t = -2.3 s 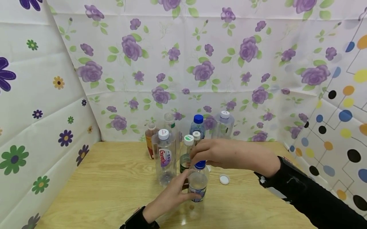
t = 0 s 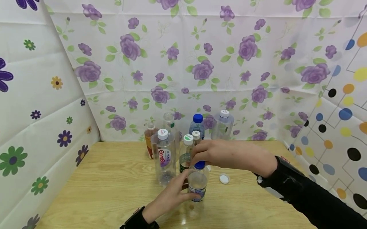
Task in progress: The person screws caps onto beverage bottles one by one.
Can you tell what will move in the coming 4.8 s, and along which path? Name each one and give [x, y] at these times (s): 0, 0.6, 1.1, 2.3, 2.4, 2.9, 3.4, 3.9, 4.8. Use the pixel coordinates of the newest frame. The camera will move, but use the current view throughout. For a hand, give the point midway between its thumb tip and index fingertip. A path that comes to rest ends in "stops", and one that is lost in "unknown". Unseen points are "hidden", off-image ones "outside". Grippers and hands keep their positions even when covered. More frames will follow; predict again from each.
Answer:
small clear water bottle with blue label: [197, 183] [198, 184] [198, 184] [197, 184] [197, 184] [198, 184] [198, 184] [198, 185] [123, 155]
blue bottle cap: [200, 164] [199, 163] [199, 164] [199, 163] [199, 163] [198, 164] [199, 164] [199, 163] [115, 128]
right hand: [196, 164] [196, 165] [196, 164] [195, 164] [196, 164] [197, 163] [199, 164] [204, 165] [207, 183]

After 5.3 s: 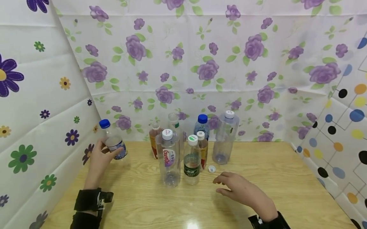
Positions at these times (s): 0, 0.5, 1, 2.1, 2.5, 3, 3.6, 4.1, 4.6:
small clear water bottle with blue label: [115, 145] [126, 148] stops
blue bottle cap: [104, 124] [119, 126] stops
tea bottle with orange-red label: [155, 141] [155, 141] [155, 141] [155, 140] [155, 140] [148, 133] [164, 179] [199, 195] [199, 192]
left hand: [116, 141] [127, 144] [122, 138] [153, 134] [155, 133] [147, 128] [167, 169] [200, 182] [200, 183]
right hand: [212, 186] [212, 187] [213, 187] [215, 185] [214, 186] [215, 186] [213, 187] [215, 187] [211, 173]

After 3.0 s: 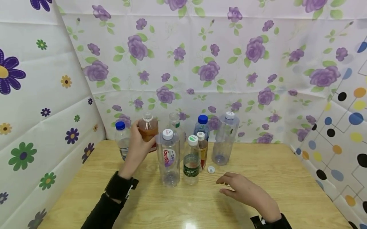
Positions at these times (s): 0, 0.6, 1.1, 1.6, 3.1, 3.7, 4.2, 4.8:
tea bottle with orange-red label: [149, 133] [165, 179] [199, 195] [198, 193] stops
white bottle cap with printed top: [211, 170] [211, 170] [211, 170] [211, 170] [211, 169] [214, 164] [206, 165] [200, 170]
left hand: [148, 128] [168, 169] [200, 183] stops
right hand: [215, 186] [213, 187] [214, 187] [211, 173] [208, 169] [205, 161] [202, 164] [199, 175]

